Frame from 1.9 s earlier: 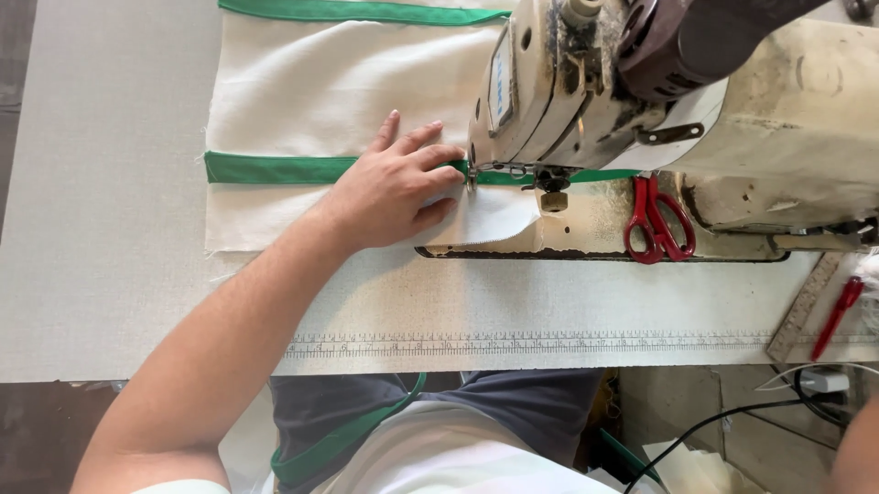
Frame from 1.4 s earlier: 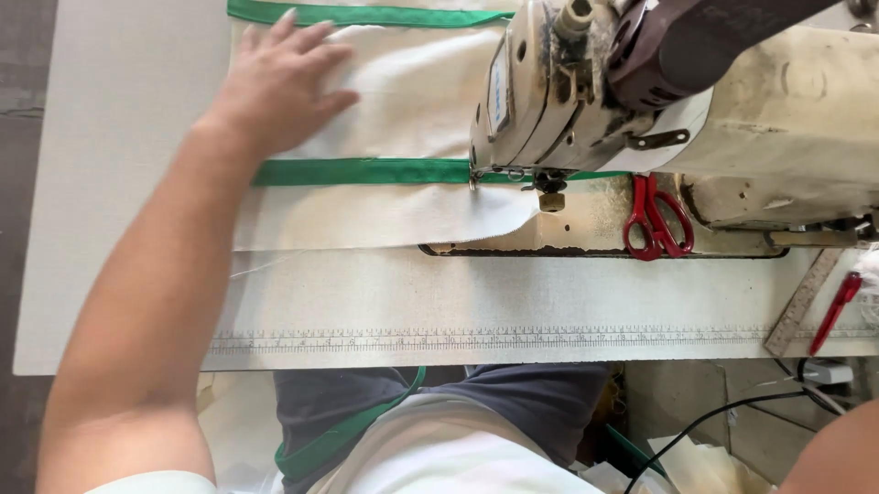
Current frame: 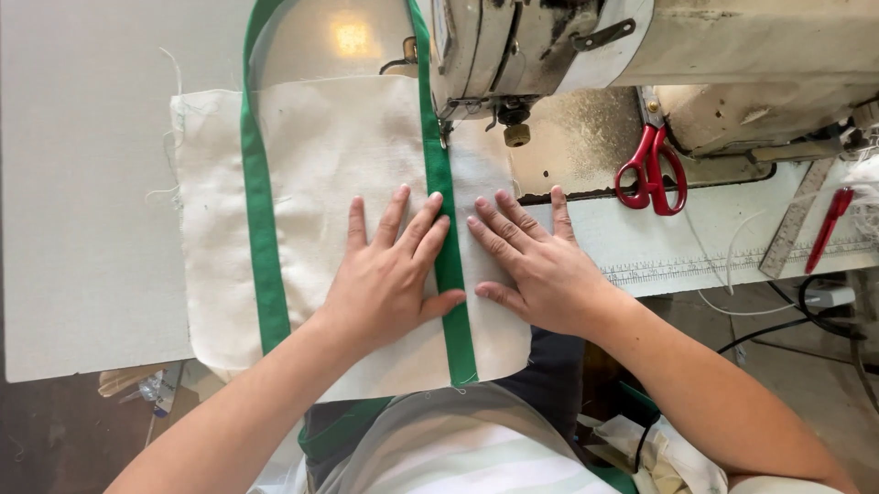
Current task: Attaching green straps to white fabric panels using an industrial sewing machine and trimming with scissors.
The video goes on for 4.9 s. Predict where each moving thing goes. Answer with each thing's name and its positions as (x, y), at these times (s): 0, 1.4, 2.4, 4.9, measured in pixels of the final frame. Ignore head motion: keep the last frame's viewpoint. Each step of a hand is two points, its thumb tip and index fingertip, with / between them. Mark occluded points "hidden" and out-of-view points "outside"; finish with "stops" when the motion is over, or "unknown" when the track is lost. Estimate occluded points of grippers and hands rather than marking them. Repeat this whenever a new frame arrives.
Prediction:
white fabric panel with green straps: (354, 236) (345, 159) (329, 84) (312, 1)
left hand: (466, 298)/(445, 218) (464, 297)/(448, 203) (452, 178)/(434, 93) (440, 108)/(424, 37)
right hand: (476, 291)/(466, 221) (477, 292)/(468, 227) (461, 172)/(453, 134) unknown

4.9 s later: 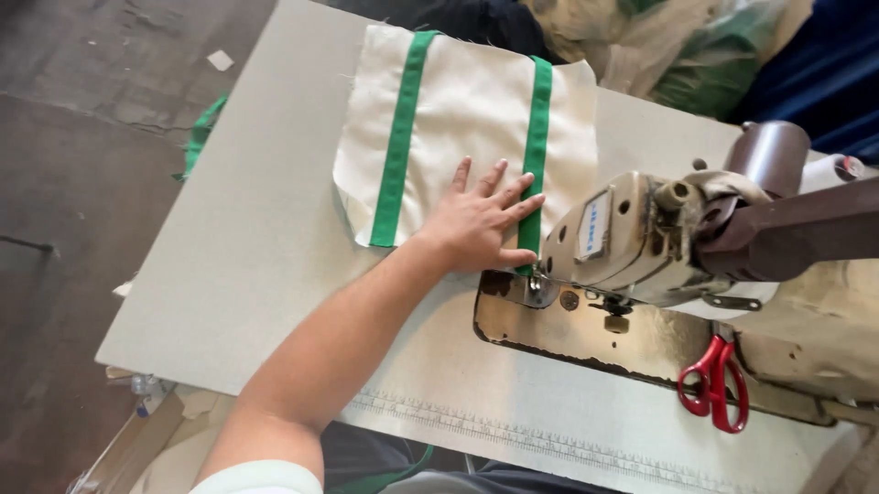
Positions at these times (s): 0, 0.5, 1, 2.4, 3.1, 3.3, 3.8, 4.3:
white fabric panel with green straps: (464, 148) (434, 134) (298, 259) (275, 338) (261, 338) (259, 338) (265, 338) (268, 268)
red-handled scissors: (717, 364) (717, 364) (717, 364) (582, 481) (450, 449) (439, 424) (442, 415) (645, 426)
left hand: (537, 260)/(540, 199) (516, 221)/(503, 166) (398, 246)/(368, 182) (406, 376)/(376, 302) (402, 382)/(369, 308) (405, 380)/(367, 307) (404, 379)/(368, 306) (368, 216)/(321, 164)

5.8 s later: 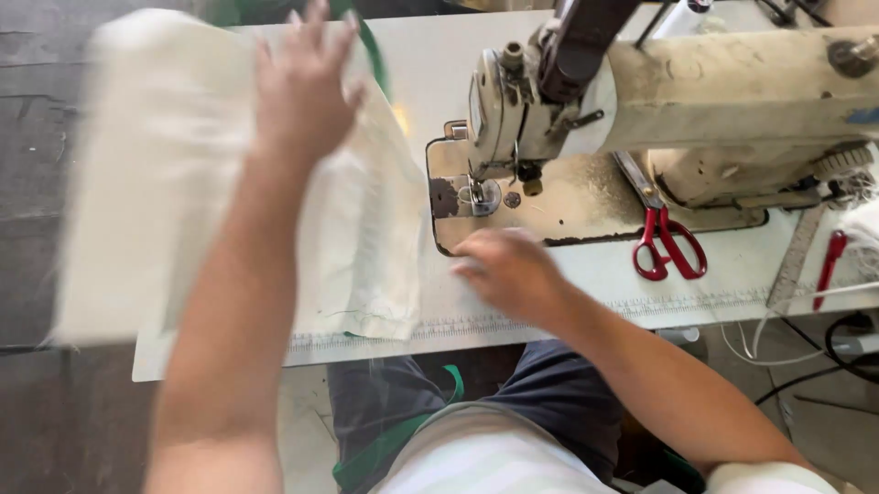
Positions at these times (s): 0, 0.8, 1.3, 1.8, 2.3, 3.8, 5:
white fabric panel with green straps: (240, 185) (294, 219) (304, 211) (306, 227) (317, 269) (306, 264) (302, 306)
red-handled scissors: (657, 220) (657, 220) (657, 220) (657, 220) (657, 220) (657, 220) (642, 265)
left hand: (354, 89)/(339, 42) (489, 256)/(483, 210) (369, 242)/(347, 199) (377, 252)/(348, 203) (397, 261)/(388, 233) (408, 147)/(388, 102) (431, 226)/(403, 174)
right hand: (457, 267)/(464, 255) (491, 289)/(496, 287) (509, 215)/(536, 223) (505, 325)/(527, 263) (434, 379)/(426, 317) (585, 196)/(590, 203) (652, 287)/(667, 321)

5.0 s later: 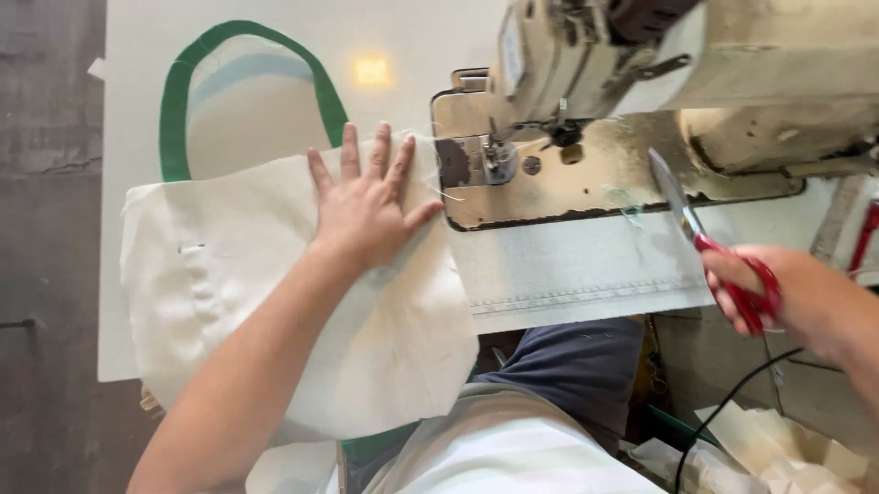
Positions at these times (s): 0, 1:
white fabric panel with green straps: (299, 291) (213, 251)
red-handled scissors: (703, 244) (574, 276)
left hand: (450, 195)/(413, 130) (336, 142)/(298, 90)
right hand: (695, 265)/(710, 303) (597, 338)/(615, 340)

